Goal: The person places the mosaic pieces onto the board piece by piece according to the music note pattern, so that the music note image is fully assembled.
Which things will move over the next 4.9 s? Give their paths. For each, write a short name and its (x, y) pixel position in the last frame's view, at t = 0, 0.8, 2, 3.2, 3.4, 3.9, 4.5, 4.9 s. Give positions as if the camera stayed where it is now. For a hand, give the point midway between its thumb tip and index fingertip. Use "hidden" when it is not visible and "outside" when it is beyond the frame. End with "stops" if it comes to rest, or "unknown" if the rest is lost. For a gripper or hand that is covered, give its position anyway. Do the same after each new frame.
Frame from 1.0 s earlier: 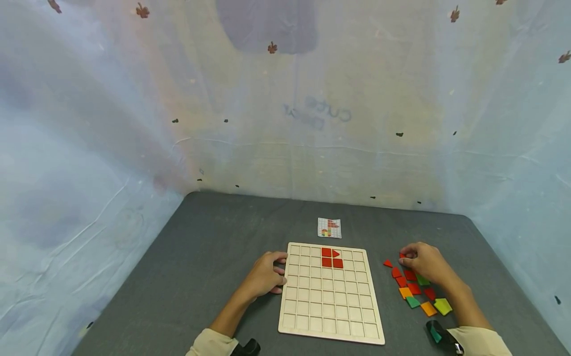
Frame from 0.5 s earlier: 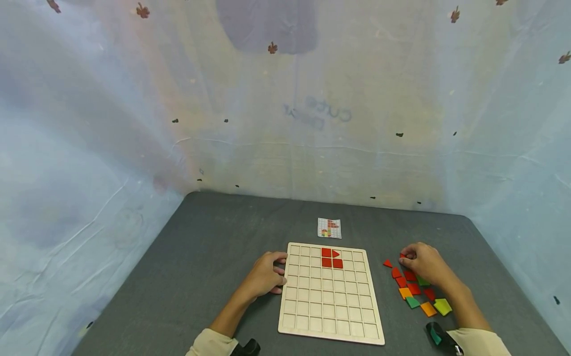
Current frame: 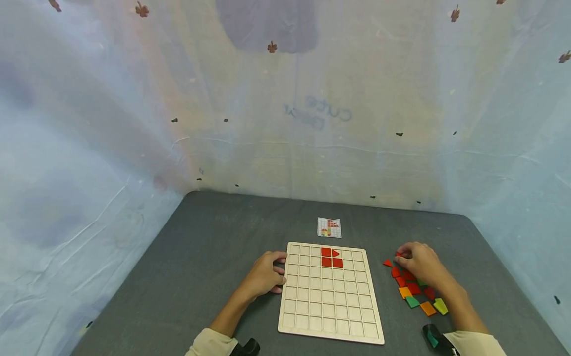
red triangle tile: (398, 254) (379, 255) (352, 258) (346, 263) stops
right hand: (393, 260) (372, 259) (347, 263) (345, 266) (344, 266) (351, 263) (367, 262) (383, 264)

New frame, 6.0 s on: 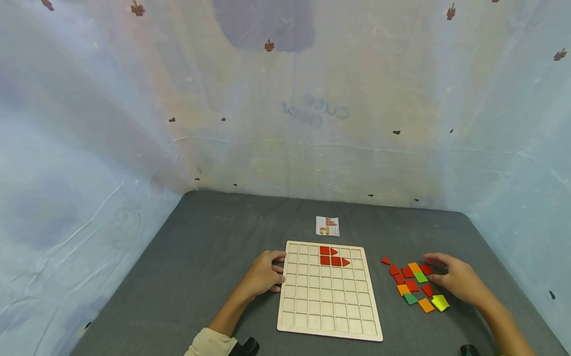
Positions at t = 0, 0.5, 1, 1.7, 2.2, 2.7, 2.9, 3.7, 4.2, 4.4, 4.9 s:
red square tile: (426, 270) (426, 270) (426, 272) (422, 266) (400, 257) (379, 253) (373, 253) (349, 249) (338, 250) (334, 253) (329, 263)
right hand: (423, 269) (425, 273) (424, 275) (420, 270) (398, 263) (376, 258) (371, 256) (347, 253) (337, 255) (332, 257) (327, 268)

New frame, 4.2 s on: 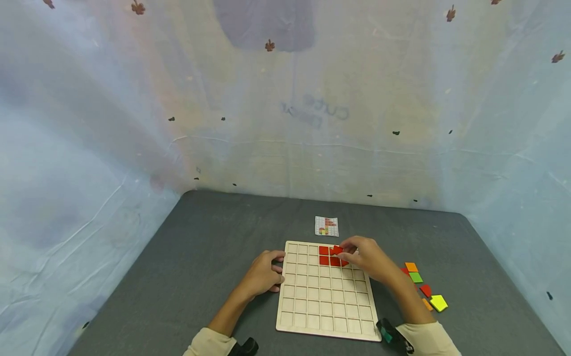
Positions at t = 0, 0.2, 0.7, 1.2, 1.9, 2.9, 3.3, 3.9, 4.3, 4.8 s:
red square tile: (337, 250) (333, 253) (328, 263) (326, 269) stops
right hand: (336, 255) (331, 257) (326, 268) (325, 272) (323, 274) (355, 259) (379, 259) (397, 270) stops

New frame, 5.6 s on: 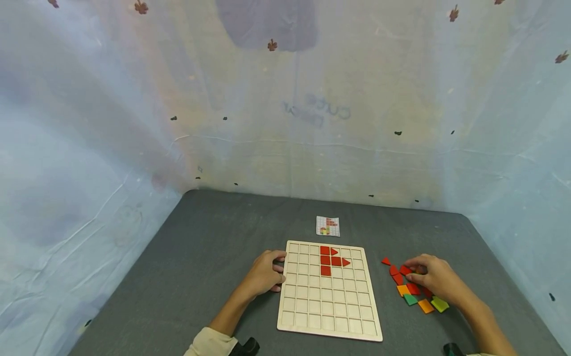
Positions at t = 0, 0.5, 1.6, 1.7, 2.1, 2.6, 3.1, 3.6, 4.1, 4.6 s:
red square tile: (405, 270) (394, 267) (360, 262) (357, 262) (347, 262) (340, 265) (338, 271) stops
right hand: (403, 275) (391, 270) (357, 264) (354, 264) (346, 264) (338, 267) (335, 270) (336, 270) (349, 266) (372, 270)

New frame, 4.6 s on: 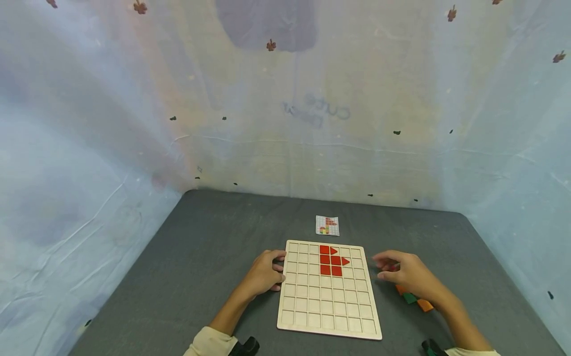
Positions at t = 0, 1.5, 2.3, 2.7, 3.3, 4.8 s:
red square tile: hidden (411, 284) (401, 278) (390, 275) (370, 271) (348, 272)
right hand: (371, 269) (407, 286) (398, 281) (385, 277) (366, 272) (345, 272)

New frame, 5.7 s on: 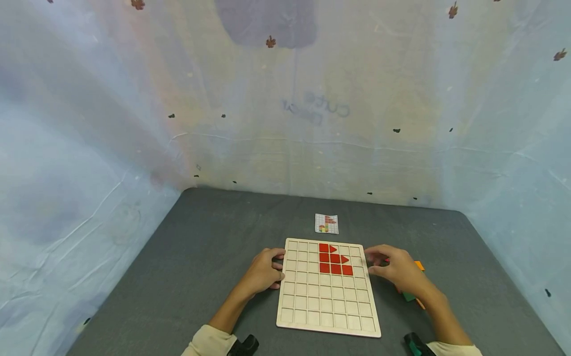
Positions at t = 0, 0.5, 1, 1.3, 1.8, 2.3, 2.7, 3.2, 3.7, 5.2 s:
red triangle tile: (383, 259) (383, 259) (383, 259) (383, 262) (382, 266) (381, 266) (381, 267) (381, 267) (378, 264) (358, 271)
right hand: (364, 262) (377, 257) (380, 260) (378, 263) (377, 268) (376, 271) (374, 272) (375, 273) (371, 270) (355, 273)

